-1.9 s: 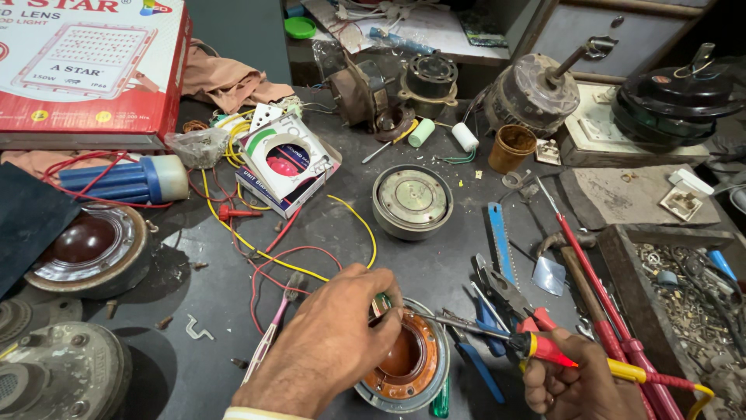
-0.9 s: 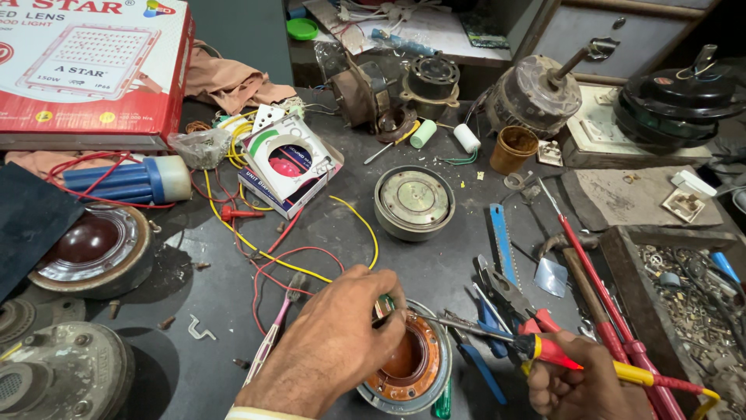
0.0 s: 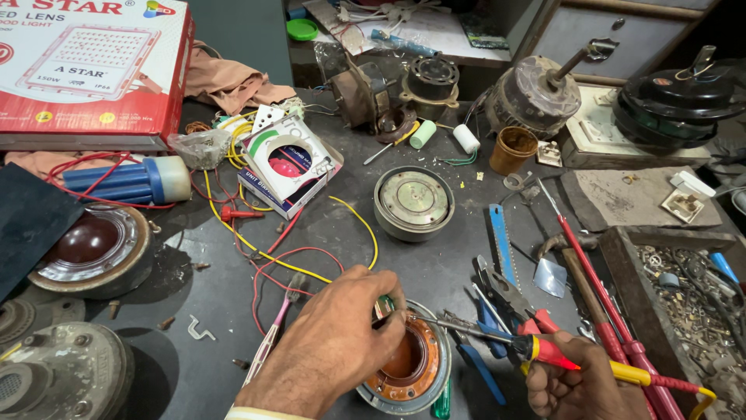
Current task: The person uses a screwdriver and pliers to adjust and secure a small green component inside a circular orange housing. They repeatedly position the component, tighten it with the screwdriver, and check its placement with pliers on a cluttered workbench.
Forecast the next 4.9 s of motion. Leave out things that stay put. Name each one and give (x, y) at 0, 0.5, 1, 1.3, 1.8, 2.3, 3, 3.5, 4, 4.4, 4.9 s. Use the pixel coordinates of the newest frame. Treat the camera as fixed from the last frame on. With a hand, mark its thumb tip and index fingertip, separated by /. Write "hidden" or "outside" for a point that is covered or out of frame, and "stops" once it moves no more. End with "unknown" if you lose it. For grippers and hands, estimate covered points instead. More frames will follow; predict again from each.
red and yellow soldering iron: (549, 352) (547, 351) (547, 351) (547, 350) (562, 354) (572, 354) (595, 344) (604, 341) (605, 343) (603, 343) (596, 331)
small green circuit board: (384, 307) (383, 307) (383, 307) (382, 305) (342, 293) (329, 304) (310, 320) stops
left hand: (398, 318)/(393, 306) (399, 317)/(393, 305) (397, 316)/(394, 305) (397, 314)/(393, 303) (357, 300)/(352, 285) (350, 305)/(351, 266) (395, 341)/(393, 293) (430, 322)/(409, 297) (430, 330)/(413, 302) (426, 338)/(411, 304) (429, 343)/(411, 304)
right hand: (563, 339)/(545, 336) (563, 337)/(546, 332) (562, 335)/(543, 328) (566, 336)/(541, 340) (580, 343)/(549, 350) (599, 350)/(561, 342) (609, 335)/(577, 344) (631, 333)/(588, 331) (631, 335)/(587, 331) (631, 337)/(588, 332) (624, 328)/(587, 321)

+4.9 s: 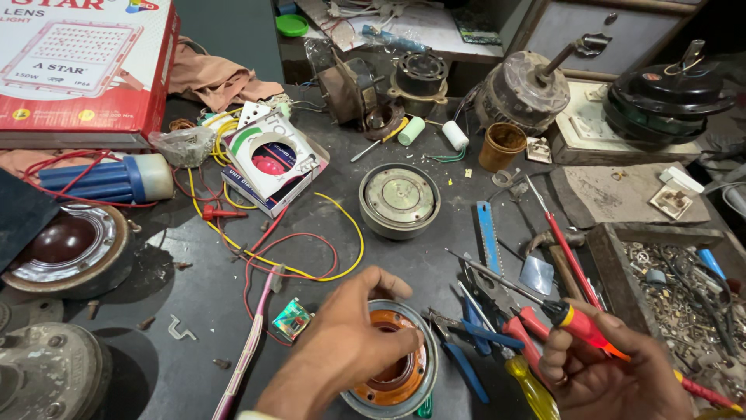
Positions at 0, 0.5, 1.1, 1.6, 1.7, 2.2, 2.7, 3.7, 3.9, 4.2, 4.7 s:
red and yellow soldering iron: (583, 325) (574, 322) (564, 320) (563, 319) (562, 319) (561, 320) (618, 391) (629, 390) (653, 366) (676, 322) (726, 297)
left hand: (412, 339)/(395, 300) (397, 390)/(396, 337) (411, 353)/(397, 336) (412, 335)/(393, 329) (413, 335)/(391, 330) (415, 337)/(396, 335) (414, 334)/(395, 334) (415, 333)/(395, 334) (416, 334)/(393, 333) (416, 324)/(384, 303) (420, 308)/(378, 294)
right hand: (610, 321)/(574, 315) (610, 318)/(568, 306) (598, 318)/(561, 300) (598, 319)/(559, 299) (598, 320)/(561, 298) (597, 323)/(562, 302) (629, 396)/(624, 361) (643, 390)/(635, 361) (674, 375)/(656, 343) (707, 330)/(665, 309) outside/(707, 287)

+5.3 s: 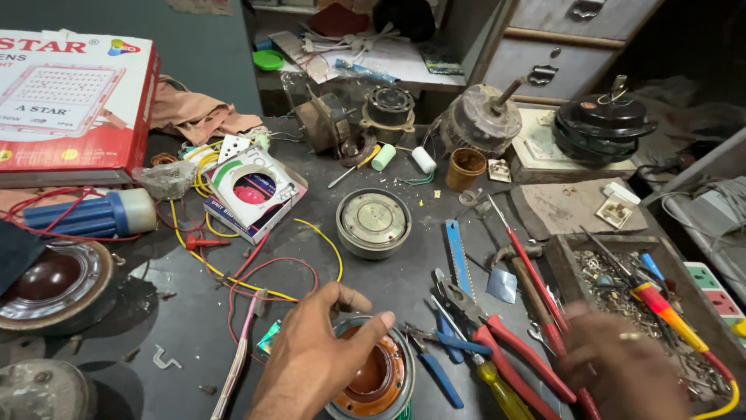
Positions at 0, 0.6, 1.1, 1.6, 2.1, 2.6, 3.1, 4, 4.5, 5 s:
green-handled screwdriver: (407, 413) (422, 384) (407, 301) (400, 305) (392, 307) (314, 342) (335, 330) (343, 333) (339, 313) (345, 305)
round metal speaker driver with orange diaphragm: (367, 371) (364, 371) (364, 371) (364, 371) (364, 371) (364, 371) (364, 371) (364, 383) (369, 360) (369, 343)
left hand: (390, 319)/(356, 312) (375, 292)/(343, 288) (388, 276)/(393, 279) (388, 276)/(391, 281) (389, 277)/(401, 266) (371, 339)/(369, 325) (396, 338)/(374, 307) (388, 339)/(375, 334) (375, 319)/(371, 310) (381, 311)/(379, 304)
right hand: (585, 333)/(572, 318) (424, 402)/(435, 378) (454, 334)/(449, 324) (424, 322)/(417, 328) (444, 327)/(431, 311) (450, 323)/(448, 308) (443, 335)/(430, 315) (424, 356)/(410, 367) (422, 337)/(405, 335) (423, 327)/(408, 317)

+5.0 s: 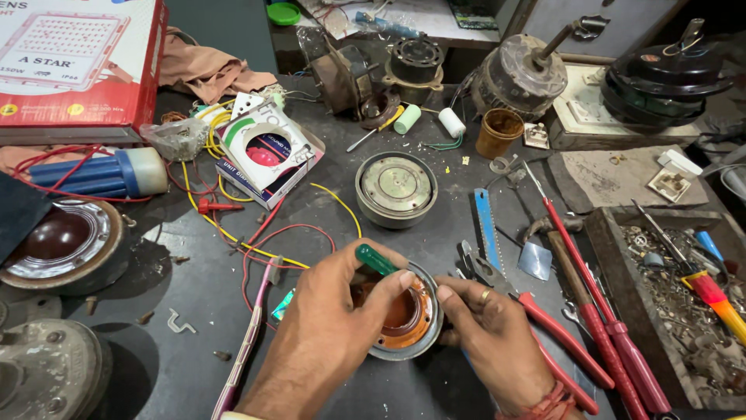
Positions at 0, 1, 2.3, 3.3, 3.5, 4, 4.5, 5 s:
green-handled screwdriver: (380, 264) (387, 266) (393, 266) (390, 267) (392, 267) (396, 271) (398, 276) (394, 277)
left hand: (406, 277)/(403, 270) (410, 278)/(407, 272) (413, 276)/(405, 268) (412, 279)/(408, 271) (413, 278)/(409, 271) (416, 281)/(406, 269) stops

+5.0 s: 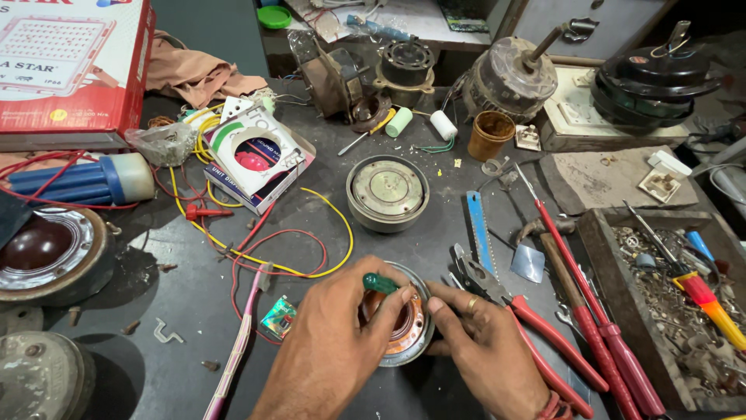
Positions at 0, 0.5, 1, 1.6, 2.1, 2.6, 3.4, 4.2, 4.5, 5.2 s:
red and yellow soldering iron: (697, 289) (697, 289) (697, 289) (711, 288) (734, 277) (709, 323) (556, 378) (514, 386) stops
right hand: (434, 306)/(418, 284) (441, 301)/(427, 283) (671, 279)/(649, 289) (725, 292)/(694, 301) (733, 286)/(693, 297) (695, 298)/(659, 319) (569, 360)/(566, 344) (519, 365)/(523, 352) (519, 367)/(521, 354) (517, 365)/(513, 351)

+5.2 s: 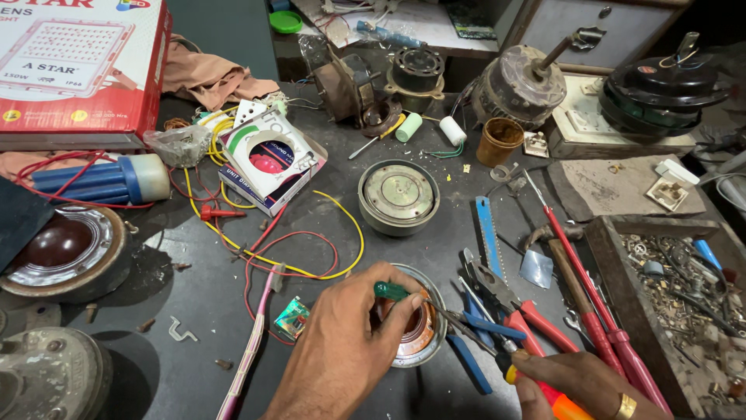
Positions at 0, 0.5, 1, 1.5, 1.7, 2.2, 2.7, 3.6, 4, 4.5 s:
red and yellow soldering iron: (532, 384) (524, 383) (521, 384) (541, 374) (586, 323) (481, 293) stops
green-handled screwdriver: (394, 292) (393, 291) (393, 292) (390, 291) (391, 291) (385, 289) (378, 284) (380, 284) stops
right hand: (525, 369)/(521, 355) (527, 374)/(517, 360) (520, 362)/(518, 363) (549, 357)/(543, 340) (598, 333)/(593, 305) (439, 328)/(459, 294) (436, 333)/(458, 299) stops

